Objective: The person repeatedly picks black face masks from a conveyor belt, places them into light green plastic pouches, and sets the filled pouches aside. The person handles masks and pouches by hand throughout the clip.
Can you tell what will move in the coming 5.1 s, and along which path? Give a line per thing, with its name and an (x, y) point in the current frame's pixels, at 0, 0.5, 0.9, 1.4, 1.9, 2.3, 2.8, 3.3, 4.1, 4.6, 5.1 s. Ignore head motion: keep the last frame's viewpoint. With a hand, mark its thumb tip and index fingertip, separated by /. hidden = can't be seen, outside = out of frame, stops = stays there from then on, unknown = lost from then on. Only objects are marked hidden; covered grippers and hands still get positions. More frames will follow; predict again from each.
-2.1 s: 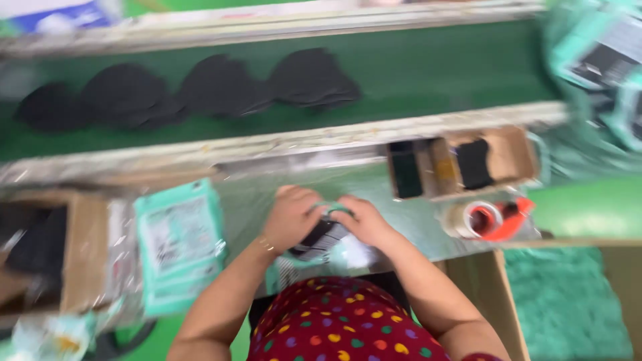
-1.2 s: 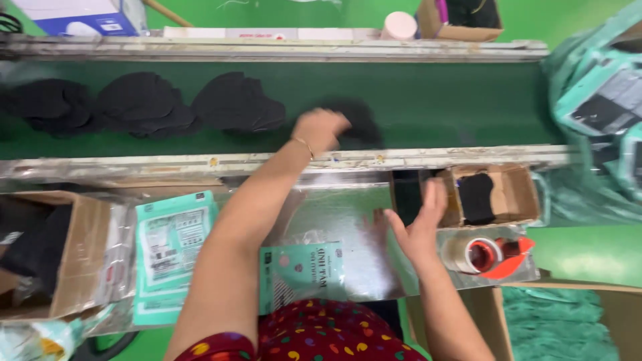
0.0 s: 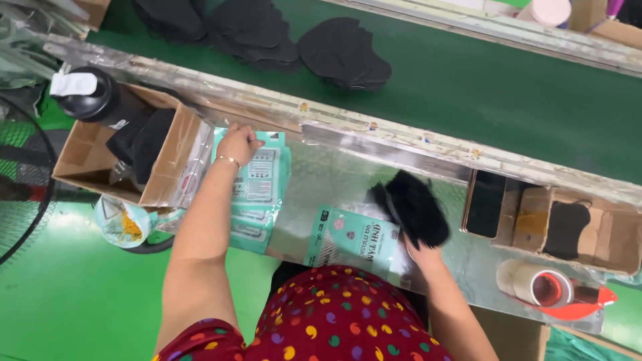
stack of black face masks: (416, 209) (419, 206) (399, 205) (376, 226) (381, 234) (386, 219) hidden hidden hidden hidden hidden
stack of black face masks: (343, 53) (343, 53) (343, 53) (343, 53) (343, 53) (343, 53) (353, 60) (400, 206) (411, 211) (422, 209) (403, 208)
light green plastic pouch: (251, 172) (353, 181) (370, 226) (384, 226) (387, 233) (399, 222) hidden hidden hidden hidden hidden
light green plastic pouch: hidden (262, 194) (262, 194) (262, 194) (262, 194) (262, 194) (262, 194) (262, 194) (247, 184) (358, 187) (372, 224)
left hand: (263, 142)/(252, 140) (354, 212)/(367, 208) (366, 183)/(363, 183) (385, 199)/(380, 194) (391, 215)/(390, 209) (392, 192)/(392, 185) (354, 84)/(355, 77) (382, 225)/(385, 169) (270, 155)/(260, 153) (357, 226)/(369, 221) (368, 189)/(364, 191)
right hand: (402, 226)/(402, 211) (397, 211)/(405, 198) (399, 223)/(395, 214) (394, 228)/(399, 216) (393, 220)/(394, 216) (419, 226)/(423, 224) (526, 227)/(540, 218) (386, 226)/(418, 186) (396, 222)/(400, 210) (403, 216)/(402, 209) (406, 222)/(401, 210)

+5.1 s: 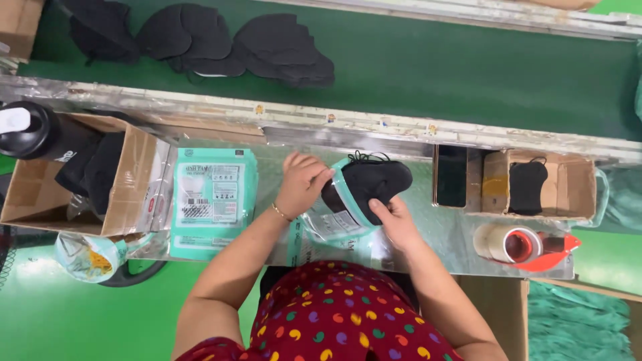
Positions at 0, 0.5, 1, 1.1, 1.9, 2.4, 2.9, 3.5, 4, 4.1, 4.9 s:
stack of black face masks: (368, 189) (343, 220) (350, 222) (347, 223) hidden hidden hidden hidden hidden hidden hidden
stack of black face masks: (283, 50) (283, 50) (283, 50) (283, 50) (286, 49) (362, 181) (352, 194) (361, 193) (370, 198) (366, 192) (362, 183)
light green plastic pouch: (336, 209) (352, 215) (356, 220) (353, 221) hidden hidden hidden hidden hidden hidden hidden
light green plastic pouch: (212, 197) (212, 197) (212, 197) (212, 197) (212, 197) (212, 197) (212, 197) (213, 190) (246, 170) (285, 174) (336, 207)
left hand: (332, 175)/(329, 178) (352, 184)/(344, 184) (360, 197)/(353, 194) (359, 197)/(352, 193) (301, 85)/(283, 47) (346, 196)/(343, 152) (325, 201)/(334, 177) (227, 159)/(217, 152) (274, 169)/(274, 164) (308, 191)/(316, 185) (332, 173)/(327, 175)
right hand: (376, 202)/(370, 191) (368, 210)/(370, 200) (363, 204)/(365, 196) (367, 202)/(368, 199) (528, 176)/(533, 165) (365, 199)/(380, 161) (358, 202)/(358, 174) (368, 204)/(374, 188) (379, 207)/(371, 200) (362, 213)/(359, 204) (363, 205)/(360, 197)

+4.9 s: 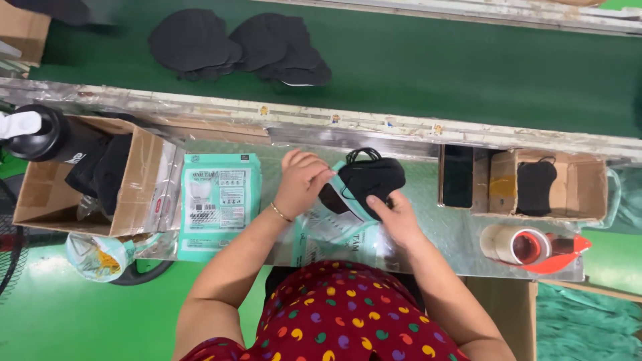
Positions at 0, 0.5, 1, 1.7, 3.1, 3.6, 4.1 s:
stack of black face masks: (365, 186) (343, 212) (352, 220) hidden hidden hidden hidden
stack of black face masks: (281, 48) (281, 48) (281, 48) (294, 52) (371, 195) (379, 175) (354, 194)
light green plastic pouch: (336, 211) (349, 208) (355, 217) hidden hidden hidden hidden
light green plastic pouch: (219, 201) (219, 201) (219, 201) (219, 201) (215, 188) (305, 170) (327, 220)
left hand: (334, 176)/(330, 177) (354, 184)/(346, 183) (358, 195)/(353, 190) (302, 75)/(308, 62) (227, 153)/(216, 152) (323, 204)/(329, 200) (329, 178)/(324, 176)
right hand: (366, 207)/(363, 200) (368, 212)/(373, 199) (373, 207)/(379, 206) (456, 188)/(472, 173) (379, 206)/(375, 194) (364, 190)/(365, 180) (352, 214)/(350, 194)

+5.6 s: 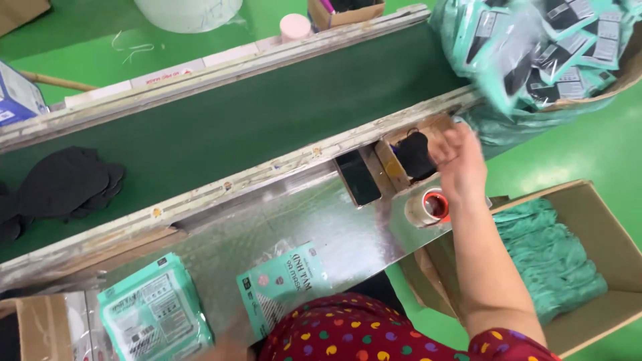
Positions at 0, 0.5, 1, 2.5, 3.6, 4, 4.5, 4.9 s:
stack of black face masks: (68, 183) (68, 183) (68, 183) (255, 243) (271, 232) (275, 237) (279, 221) (253, 249)
light green plastic pouch: (152, 313) (152, 313) (152, 313) (152, 313) (152, 295) (138, 293) (217, 255) (248, 269)

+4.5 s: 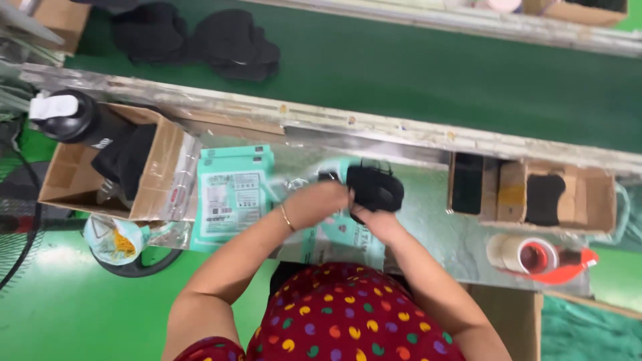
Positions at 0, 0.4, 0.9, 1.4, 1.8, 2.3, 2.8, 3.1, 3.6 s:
stack of black face masks: (373, 190) (339, 202) (348, 230) (346, 229) (378, 189) hidden hidden hidden hidden
stack of black face masks: (236, 44) (236, 44) (236, 44) (236, 44) (236, 44) (236, 44) (310, 48) (387, 171) (345, 174)
light green plastic pouch: (316, 191) (332, 218) (353, 230) (362, 232) (399, 197) hidden hidden hidden hidden
left hand: (337, 211)/(348, 198) (338, 183)/(335, 185) (357, 208)/(355, 204) (356, 205)/(353, 201) (334, 188)/(336, 173) (293, 133)/(284, 112) (322, 82)/(326, 57) (359, 174)/(384, 157) (346, 211)/(333, 158)
right hand: (350, 203)/(348, 197) (356, 223)/(353, 217) (367, 217)/(372, 199) (365, 214)/(374, 210) (438, 199)/(439, 202) (418, 198)/(414, 195) (372, 216)/(370, 210) (393, 184)/(409, 156) (363, 206)/(385, 174)

